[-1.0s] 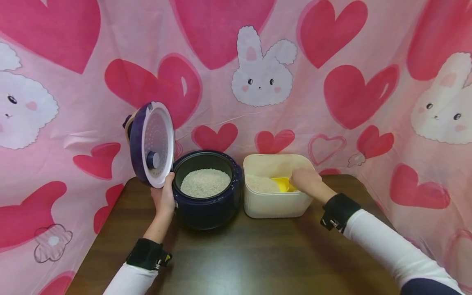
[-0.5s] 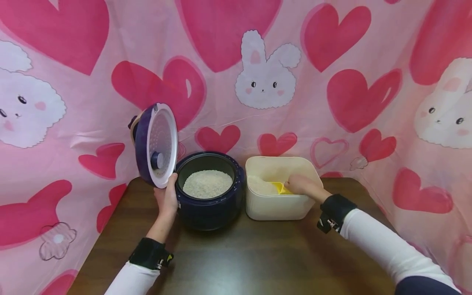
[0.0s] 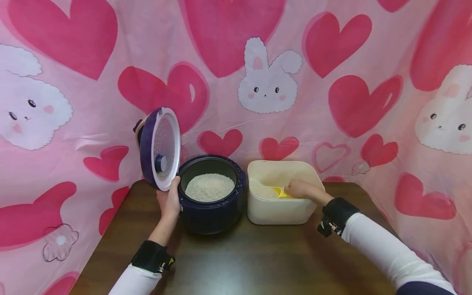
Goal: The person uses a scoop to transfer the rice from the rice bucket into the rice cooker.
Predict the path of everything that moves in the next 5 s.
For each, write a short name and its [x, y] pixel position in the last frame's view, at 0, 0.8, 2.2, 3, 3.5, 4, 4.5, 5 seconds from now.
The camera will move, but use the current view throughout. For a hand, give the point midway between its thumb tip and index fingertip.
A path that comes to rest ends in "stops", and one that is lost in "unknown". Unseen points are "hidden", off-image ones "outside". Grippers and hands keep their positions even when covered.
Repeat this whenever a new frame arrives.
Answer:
yellow plastic scoop: [280, 193] [278, 186] [287, 174] [247, 164] [230, 165] [229, 166] [227, 162] [226, 158]
right hand: [289, 193] [292, 186] [304, 182] [264, 168] [246, 168] [244, 170] [243, 168] [242, 165]

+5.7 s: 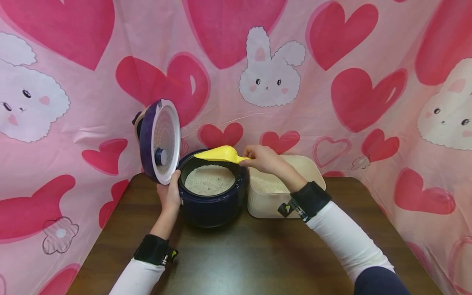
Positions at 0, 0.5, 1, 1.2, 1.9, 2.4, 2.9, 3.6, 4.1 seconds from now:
yellow plastic scoop: [225, 154] [227, 159] [227, 163] [230, 162] [273, 181] [283, 235] [288, 244] [289, 245] hidden
right hand: [243, 164] [244, 170] [246, 173] [248, 173] [287, 201] [302, 256] [304, 268] [305, 269] unknown

